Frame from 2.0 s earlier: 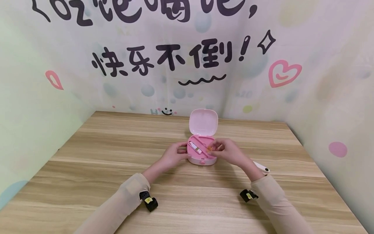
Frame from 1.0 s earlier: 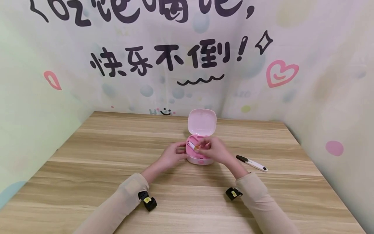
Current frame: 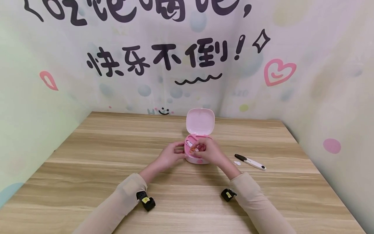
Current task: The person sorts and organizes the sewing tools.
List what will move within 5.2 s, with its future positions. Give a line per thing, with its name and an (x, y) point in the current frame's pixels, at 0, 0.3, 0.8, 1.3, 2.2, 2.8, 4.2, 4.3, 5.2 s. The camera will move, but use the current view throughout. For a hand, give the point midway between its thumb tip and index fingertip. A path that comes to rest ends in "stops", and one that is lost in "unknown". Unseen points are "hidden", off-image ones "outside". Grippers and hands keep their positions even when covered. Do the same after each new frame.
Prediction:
right hand: (192, 152) (191, 152) (192, 151) (197, 148) (213, 145) (227, 149) (253, 162) (251, 162) (248, 163)

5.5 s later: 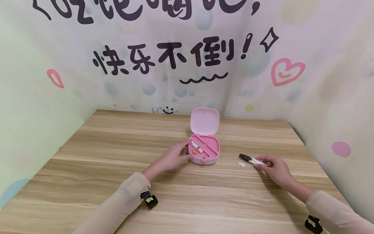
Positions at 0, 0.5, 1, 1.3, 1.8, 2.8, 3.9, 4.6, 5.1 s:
white thread snips with black cap: (254, 161) (253, 154) (247, 148) (241, 147) (232, 147) (221, 146) (209, 144) (204, 143) (204, 144)
right hand: (254, 163) (254, 156) (248, 151) (242, 150) (233, 149) (222, 148) (209, 147) (204, 145) (203, 146)

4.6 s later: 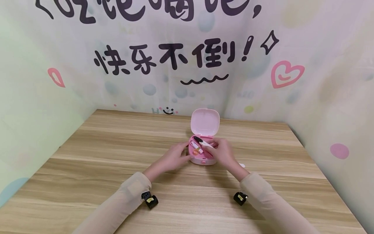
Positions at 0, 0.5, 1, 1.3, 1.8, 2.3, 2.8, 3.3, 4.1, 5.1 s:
right hand: (204, 145) (203, 147) (203, 147) (203, 147) (204, 147) (208, 148) (212, 149) (217, 149) (227, 154) (239, 162)

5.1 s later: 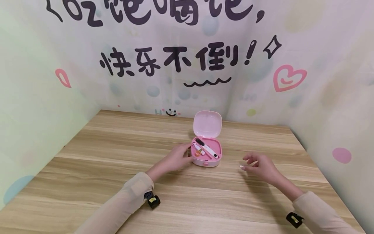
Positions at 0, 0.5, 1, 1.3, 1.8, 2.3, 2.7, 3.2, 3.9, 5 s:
small white needle threader: (243, 167) (243, 167) (242, 167) (242, 168) (242, 167) (244, 165) (243, 163) (243, 160) (238, 155) (229, 149)
right hand: (241, 163) (241, 167) (241, 168) (241, 168) (241, 167) (241, 165) (240, 163) (239, 161) (234, 155) (227, 149)

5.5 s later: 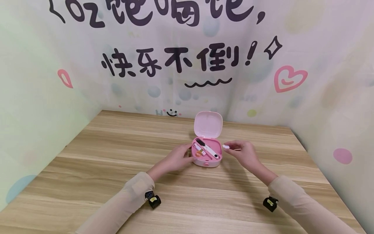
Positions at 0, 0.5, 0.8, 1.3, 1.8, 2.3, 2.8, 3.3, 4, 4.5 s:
small white needle threader: (226, 147) (221, 146) (218, 146) (217, 146) stops
left hand: (196, 150) (196, 151) (196, 150) (196, 150) (195, 150) (194, 144) (192, 127) (193, 120) (196, 120) (196, 118)
right hand: (223, 147) (219, 147) (217, 147) (215, 147) (215, 148) (219, 141) (223, 131) (225, 122) (220, 122) (220, 119)

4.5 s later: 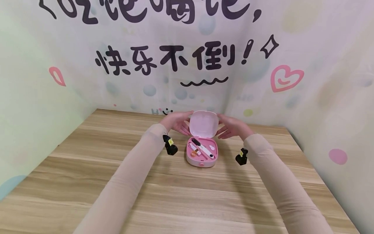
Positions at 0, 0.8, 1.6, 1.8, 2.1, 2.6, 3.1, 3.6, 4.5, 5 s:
left hand: (192, 117) (197, 111) (197, 114) (197, 116) (196, 119) (195, 125) (194, 135) (194, 143) (194, 149) (195, 150)
right hand: (216, 119) (213, 114) (214, 117) (214, 118) (214, 121) (214, 129) (212, 138) (211, 147) (209, 152) (207, 153)

